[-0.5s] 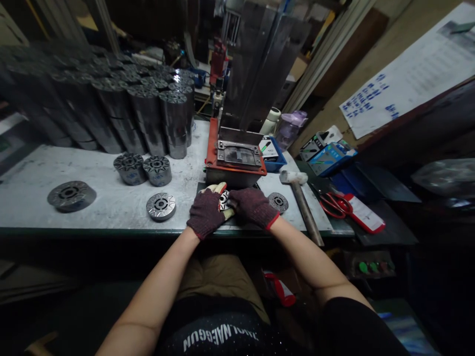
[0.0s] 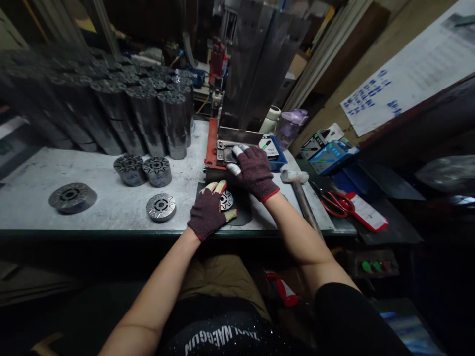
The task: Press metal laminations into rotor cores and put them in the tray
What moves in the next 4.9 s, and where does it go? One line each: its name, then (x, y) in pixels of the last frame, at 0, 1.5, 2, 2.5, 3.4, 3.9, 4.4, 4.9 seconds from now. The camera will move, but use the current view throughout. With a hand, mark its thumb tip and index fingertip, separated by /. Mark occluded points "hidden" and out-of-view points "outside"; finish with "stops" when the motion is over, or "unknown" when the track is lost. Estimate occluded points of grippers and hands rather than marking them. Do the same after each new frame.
right hand: (231, 165)/(236, 150) (234, 164)/(234, 162) (230, 200)/(226, 196) (231, 165)/(235, 151) (225, 185)/(226, 179) (233, 165)/(233, 160) (226, 199)/(224, 194) (231, 163)/(234, 149)

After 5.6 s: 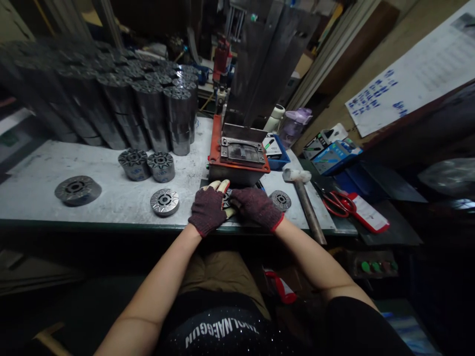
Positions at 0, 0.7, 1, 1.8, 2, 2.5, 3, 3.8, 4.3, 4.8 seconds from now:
right hand: (231, 201)/(228, 197) (235, 158)/(238, 149) (240, 177)/(236, 172) (232, 161)/(235, 148) (235, 163)/(234, 155) (226, 198)/(223, 193) (233, 160)/(237, 146) (228, 189)/(229, 179) (236, 158)/(237, 153) (228, 202)/(227, 199)

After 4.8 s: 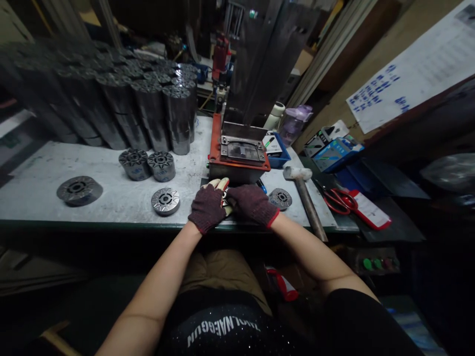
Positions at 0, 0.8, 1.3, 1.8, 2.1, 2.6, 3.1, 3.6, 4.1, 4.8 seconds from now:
right hand: (228, 201)/(227, 198) (239, 165)/(236, 161) (229, 193)/(227, 188) (234, 158)/(234, 149) (231, 195)/(230, 191) (233, 188)/(233, 182) (234, 159)/(236, 150) (232, 186)/(230, 181) (234, 173)/(236, 162) (235, 188)/(231, 183)

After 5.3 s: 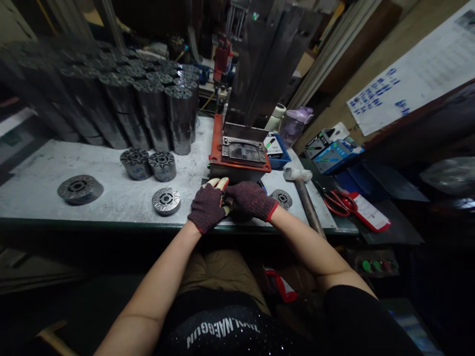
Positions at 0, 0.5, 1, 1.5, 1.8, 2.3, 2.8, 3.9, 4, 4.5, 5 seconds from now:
right hand: (225, 198)/(222, 193) (227, 196)/(226, 192) (234, 158)/(239, 144) (239, 167)/(237, 163) (230, 197)/(228, 193) (233, 159)/(237, 147) (236, 188)/(232, 183) (235, 175)/(234, 169) (233, 190)/(230, 184) (235, 173)/(238, 161) (238, 163)/(238, 161)

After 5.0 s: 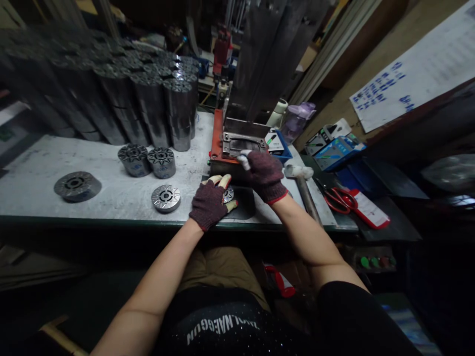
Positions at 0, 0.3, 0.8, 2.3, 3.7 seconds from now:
left hand: (235, 201)/(231, 178) (233, 200)/(228, 177) (227, 202)/(228, 177) (230, 200)/(228, 177) (198, 178)/(209, 168)
right hand: (240, 159)/(240, 158) (235, 191)/(231, 186) (231, 203)/(228, 200) (230, 199)/(226, 193) (216, 204)/(230, 182)

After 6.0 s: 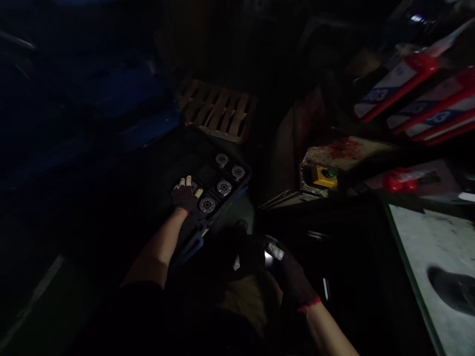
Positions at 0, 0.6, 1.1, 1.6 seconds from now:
round slotted metal rotor core: (266, 257) (211, 176) (206, 172) (206, 172)
left hand: (200, 190)/(189, 177) (200, 191)/(188, 180) (197, 188)/(189, 181) (294, 214)/(292, 202)
right hand: (263, 236)/(258, 226) (205, 180)/(208, 168) (288, 253)/(293, 238) outside

